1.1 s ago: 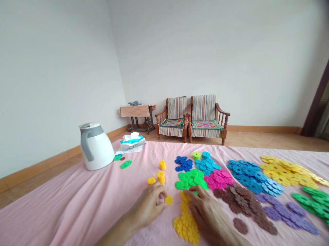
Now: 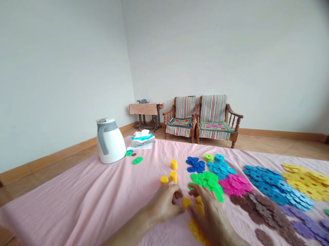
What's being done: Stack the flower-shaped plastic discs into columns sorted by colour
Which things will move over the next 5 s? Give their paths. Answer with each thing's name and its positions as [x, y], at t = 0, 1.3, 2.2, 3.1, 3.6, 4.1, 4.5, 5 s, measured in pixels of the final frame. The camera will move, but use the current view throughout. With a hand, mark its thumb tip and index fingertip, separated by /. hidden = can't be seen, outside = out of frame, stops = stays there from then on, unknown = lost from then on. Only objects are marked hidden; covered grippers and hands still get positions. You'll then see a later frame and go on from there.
yellow flower disc: hidden hidden hidden [200, 198] [200, 197] [199, 194] [189, 198] hidden
right hand: [193, 203]/[188, 188] [202, 197]/[199, 202] [200, 206]/[193, 210] [209, 205]/[199, 197] [204, 200]/[200, 198] [204, 195]/[201, 200] [195, 196]/[191, 202] [199, 204]/[192, 209]

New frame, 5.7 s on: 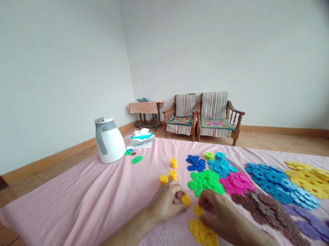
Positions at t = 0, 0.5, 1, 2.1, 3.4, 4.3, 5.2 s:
right hand: [209, 214]/[203, 211] [207, 216]/[202, 211] [216, 227]/[210, 217] [192, 196]/[193, 198] [206, 222]/[201, 213] [191, 196]/[193, 198] [202, 201]/[198, 207]

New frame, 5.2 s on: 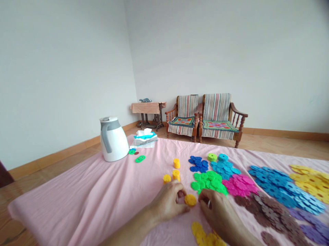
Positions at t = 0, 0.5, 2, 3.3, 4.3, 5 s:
stack of yellow flower discs: [190, 200] [189, 200] [184, 199] stops
yellow flower disc: hidden hidden hidden [196, 230] [196, 225] [185, 197]
left hand: [189, 213]/[187, 199] [188, 210]/[187, 201] [187, 210]/[187, 197] [185, 210]/[189, 190] [184, 208]/[187, 197] [186, 209]/[188, 195]
right hand: [205, 201]/[201, 207] [202, 202]/[196, 207] outside/[207, 236] [189, 195]/[188, 199] [203, 226]/[199, 220] [190, 195]/[191, 199]

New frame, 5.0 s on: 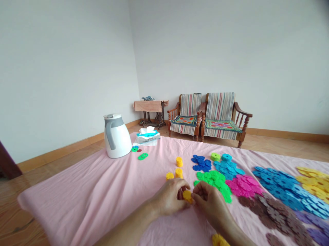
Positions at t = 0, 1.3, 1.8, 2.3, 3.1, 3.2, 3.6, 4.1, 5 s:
yellow flower disc: hidden [205, 225] [199, 207] [189, 195] hidden hidden hidden hidden hidden
yellow flower disc: hidden hidden [210, 225] [210, 225] [208, 223] [208, 223] [204, 214] [189, 195] hidden
yellow flower disc: hidden hidden [218, 241] [218, 241] [218, 241] [218, 241] [218, 241] [218, 241] [198, 207]
right hand: [193, 194]/[194, 198] [215, 226]/[205, 215] [205, 206]/[205, 206] [192, 196]/[195, 198] [217, 226]/[208, 219] [217, 226]/[209, 219] [205, 209]/[206, 210] [189, 191]/[194, 200] outside/[214, 242]

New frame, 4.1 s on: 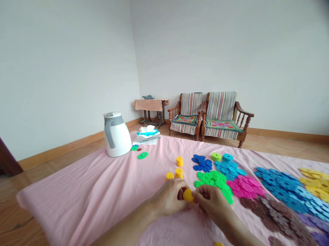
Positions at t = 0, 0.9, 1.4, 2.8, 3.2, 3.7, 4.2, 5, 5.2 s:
yellow flower disc: [218, 244] [198, 209] [190, 194] hidden hidden hidden hidden hidden hidden
left hand: [190, 206]/[191, 198] [190, 207]/[190, 196] [191, 206]/[190, 197] [192, 210]/[198, 199] [192, 214]/[198, 194] [195, 209]/[197, 196] [199, 216]/[200, 193] [192, 204]/[194, 202] [193, 207]/[197, 198]
right hand: [190, 191]/[195, 200] outside/[215, 244] [192, 192]/[194, 193] [205, 206]/[206, 214] [205, 207]/[206, 216] stops

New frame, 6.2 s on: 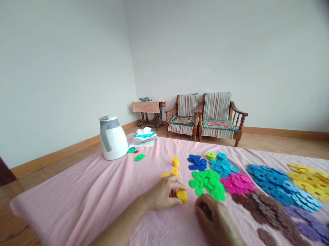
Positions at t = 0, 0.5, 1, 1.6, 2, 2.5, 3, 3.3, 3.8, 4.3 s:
stack of yellow flower discs: [181, 196] [181, 196] [182, 196] [181, 197] [178, 195] [179, 196] [177, 193] [173, 191] stops
left hand: [183, 207]/[190, 194] [184, 210]/[189, 193] [184, 210]/[191, 187] [187, 205]/[189, 205] [181, 201]/[184, 200] [184, 201]/[186, 203] [179, 196]/[180, 199] [172, 180]/[176, 181] [163, 197]/[171, 201] [166, 197]/[173, 202]
right hand: [198, 207]/[198, 215] [197, 207]/[198, 215] [197, 206]/[198, 215] [197, 206]/[197, 214] [197, 206]/[198, 215] [197, 207]/[198, 215] [197, 206]/[198, 215] [197, 207]/[198, 215] [189, 197]/[183, 206] [185, 200]/[175, 200]

